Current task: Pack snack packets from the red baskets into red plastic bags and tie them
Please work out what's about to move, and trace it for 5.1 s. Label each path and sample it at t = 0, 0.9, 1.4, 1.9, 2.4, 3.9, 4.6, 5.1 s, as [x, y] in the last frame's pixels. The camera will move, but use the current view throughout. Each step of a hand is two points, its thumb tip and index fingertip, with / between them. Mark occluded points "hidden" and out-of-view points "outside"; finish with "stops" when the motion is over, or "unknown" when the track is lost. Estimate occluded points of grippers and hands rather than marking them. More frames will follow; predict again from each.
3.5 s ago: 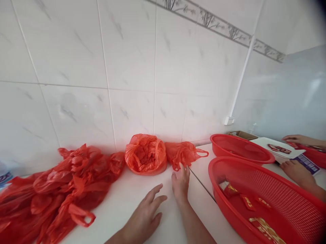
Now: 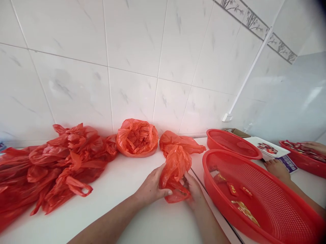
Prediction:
red plastic bag: [176, 172] [162, 171] [163, 181] [150, 196] [148, 216] [161, 209] [163, 204] [161, 202]
right hand: [185, 169]/[184, 181] [187, 178]/[189, 175] [185, 194]/[182, 186] [169, 184]/[168, 197] [168, 222]/[158, 201] unknown

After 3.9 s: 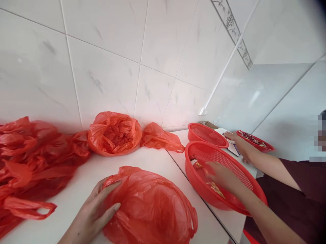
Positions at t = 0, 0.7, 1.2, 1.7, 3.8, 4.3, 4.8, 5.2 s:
gold and red cracker packet: [216, 189] hidden hidden hidden [151, 212] stops
small red candy packet: hidden hidden hidden hidden hidden hidden [195, 162] [156, 222]
left hand: [116, 202]/[121, 181] [117, 201]/[121, 182] [116, 201]/[118, 182] [117, 202]/[115, 180] [113, 203]/[118, 176] stops

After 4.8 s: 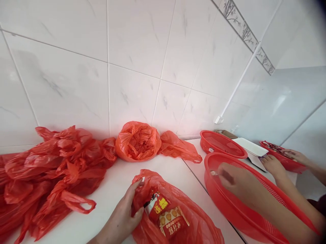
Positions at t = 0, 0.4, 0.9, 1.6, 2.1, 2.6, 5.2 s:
red plastic bag: [176, 216] [171, 224] [175, 236] [190, 242] [176, 210] [178, 207] [3, 181]
small red candy packet: [220, 174] [184, 232] [191, 231] hidden hidden hidden hidden
left hand: [137, 206]/[141, 180] [139, 207]/[142, 182] [143, 189]/[143, 175] [148, 172]/[157, 165] [164, 177]/[169, 159] [155, 170]/[154, 177] [56, 177]/[64, 156]
right hand: [218, 180]/[224, 189] [206, 223]/[202, 218] [224, 241]/[216, 235] [208, 151]/[194, 152] [157, 175]/[159, 172] [174, 160]/[166, 171] [172, 158]/[178, 150]

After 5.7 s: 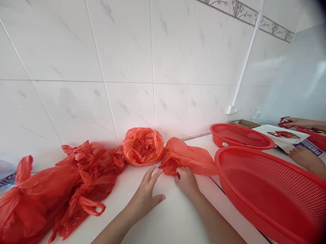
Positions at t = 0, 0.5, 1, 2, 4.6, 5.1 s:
red plastic bag: [173, 161] [178, 174] [189, 204] [178, 183] [187, 204] [188, 200]
red plastic bag: [195, 159] [206, 196] [187, 144] [180, 146] stops
left hand: [160, 195]/[163, 171] [172, 187]/[175, 178] [177, 143]/[174, 140] [146, 185]/[154, 183] [162, 207]/[174, 201] [143, 205]/[143, 209]

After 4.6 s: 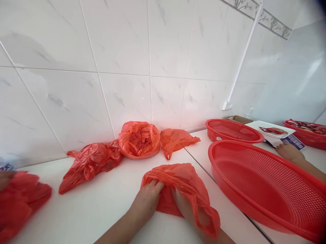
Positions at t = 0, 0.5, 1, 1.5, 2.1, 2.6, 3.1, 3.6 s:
red plastic bag: [179, 190] [175, 185] [166, 205] [166, 200] [166, 203] [169, 202] [166, 201] [169, 204]
left hand: [157, 196]/[168, 190] [138, 192]/[138, 196] unknown

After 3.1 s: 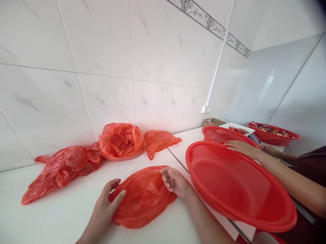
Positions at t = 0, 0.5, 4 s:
right hand: [168, 169]/[162, 172] [163, 203]/[161, 203] [216, 178]/[211, 175]

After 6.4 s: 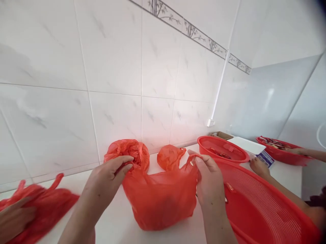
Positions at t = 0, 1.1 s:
red plastic bag: [162, 197] [160, 211]
left hand: [132, 167]/[132, 160] [151, 182]/[155, 184]
right hand: [198, 158]/[195, 157] [166, 172]/[158, 176]

